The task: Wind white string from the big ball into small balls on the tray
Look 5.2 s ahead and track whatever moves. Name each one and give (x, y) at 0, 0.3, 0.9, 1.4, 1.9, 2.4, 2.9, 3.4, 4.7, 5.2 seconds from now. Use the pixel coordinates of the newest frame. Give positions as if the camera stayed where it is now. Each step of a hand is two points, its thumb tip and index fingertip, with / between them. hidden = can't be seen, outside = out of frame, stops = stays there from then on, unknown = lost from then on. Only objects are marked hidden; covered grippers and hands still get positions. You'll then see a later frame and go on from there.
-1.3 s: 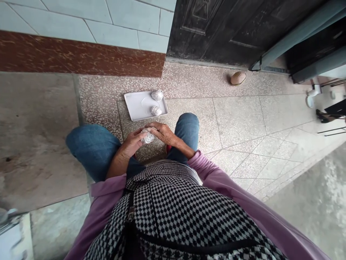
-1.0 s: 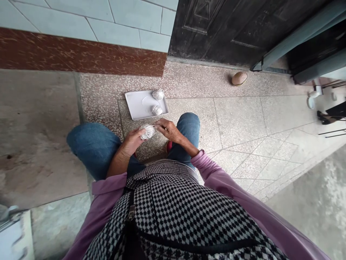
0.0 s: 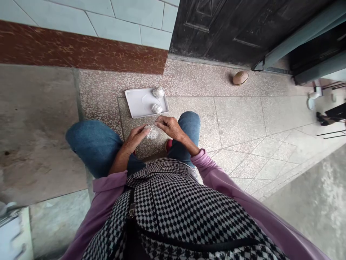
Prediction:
large white string ball: (151, 132) (151, 132) (147, 131) (146, 130) (146, 128) (147, 129) (145, 128) (148, 131) (145, 127) (142, 127)
left hand: (152, 128)/(152, 129) (152, 130)/(153, 128) (151, 128)/(149, 125) (153, 130)/(148, 127) (151, 129)/(147, 124) (151, 129)/(147, 127) (148, 129)/(146, 126) (151, 133)/(149, 127) (148, 128)/(143, 124) (148, 128)/(140, 123)
right hand: (148, 121)/(156, 128) (143, 122)/(156, 127) (143, 124)/(156, 128) (143, 127)/(155, 131) (144, 125)/(156, 129) (146, 121)/(156, 125) (143, 122)/(154, 130) (144, 124)/(153, 131) (142, 134)/(148, 139) (139, 140)/(147, 145)

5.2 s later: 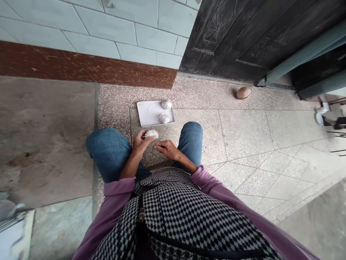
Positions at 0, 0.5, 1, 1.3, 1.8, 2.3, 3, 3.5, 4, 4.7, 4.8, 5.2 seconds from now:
large white string ball: (151, 135) (157, 139) (157, 139) (157, 139) (158, 139) (158, 139) (155, 134) (148, 132) (158, 139) (160, 140) (159, 139) (156, 136)
small white string ball: (164, 118) (164, 118) (164, 118) (164, 118) (164, 118) (164, 118) (164, 118) (159, 118) (146, 119) stops
left hand: (157, 136)/(149, 132) (160, 137)/(157, 137) (159, 136)/(157, 136) (159, 135)/(158, 136) (162, 138)/(159, 136) (161, 140)/(159, 134) (156, 135)/(154, 131) (151, 131)/(146, 130) (161, 138)/(159, 135) (163, 142)/(161, 135) (162, 142)/(160, 134) (157, 138)/(157, 133)
right hand: (148, 147)/(155, 153) (156, 132)/(163, 138) (154, 131)/(162, 136) (155, 131)/(162, 135) (156, 132)/(161, 135) (155, 129)/(163, 134) (154, 133)/(164, 140) (147, 145)/(157, 150) (157, 130)/(166, 136) (156, 128)/(164, 135) (156, 128)/(164, 136) (155, 132)/(163, 139)

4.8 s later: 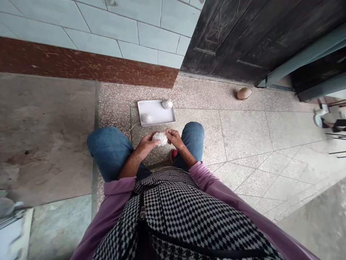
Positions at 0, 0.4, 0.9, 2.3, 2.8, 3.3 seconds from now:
large white string ball: (160, 139) (157, 136) (157, 138) (156, 174) (153, 159) (153, 138)
left hand: (162, 141)/(161, 134) (158, 137)/(158, 133) (158, 141)/(158, 135) (141, 202)/(165, 168) (149, 168)/(161, 152) (156, 142)/(155, 132)
right hand: (157, 127)/(165, 135) (156, 132)/(164, 138) (151, 134)/(159, 139) (302, 49)/(297, 64) unknown

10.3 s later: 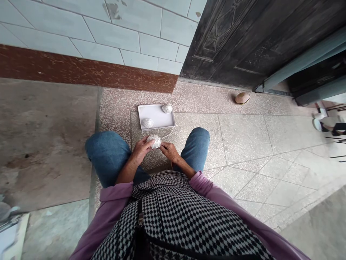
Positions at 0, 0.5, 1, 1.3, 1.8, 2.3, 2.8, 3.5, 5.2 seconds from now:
large white string ball: (154, 142) (152, 141) (156, 146) (158, 148) (154, 143) (157, 146) (159, 147) (151, 140) hidden
left hand: (156, 140)/(153, 138) (157, 142)/(152, 136) (161, 144)/(159, 141) (161, 147)/(161, 143) (157, 140)/(155, 139) (160, 142)/(158, 142) (161, 145)/(159, 142) (155, 139)/(151, 135) unknown
right hand: (155, 146)/(161, 151) (154, 149)/(157, 153) (152, 137)/(162, 141) (152, 137)/(162, 142) (152, 141)/(162, 149) (152, 139)/(161, 143) (154, 133)/(162, 141) (149, 149)/(162, 154) (169, 130)/(171, 132)

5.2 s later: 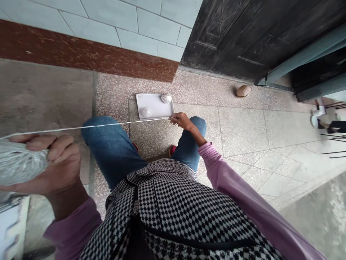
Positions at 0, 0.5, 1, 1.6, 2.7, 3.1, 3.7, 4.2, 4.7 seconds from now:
large white string ball: hidden hidden (47, 145) (154, 139) (155, 135) (151, 135) (157, 139) stops
small white string ball: (146, 112) (147, 112) (154, 112) stops
right hand: (167, 120)/(169, 122) (194, 93)/(196, 96) (206, 108)/(210, 107) (150, 134)/(153, 137) (155, 135)/(161, 141) unknown

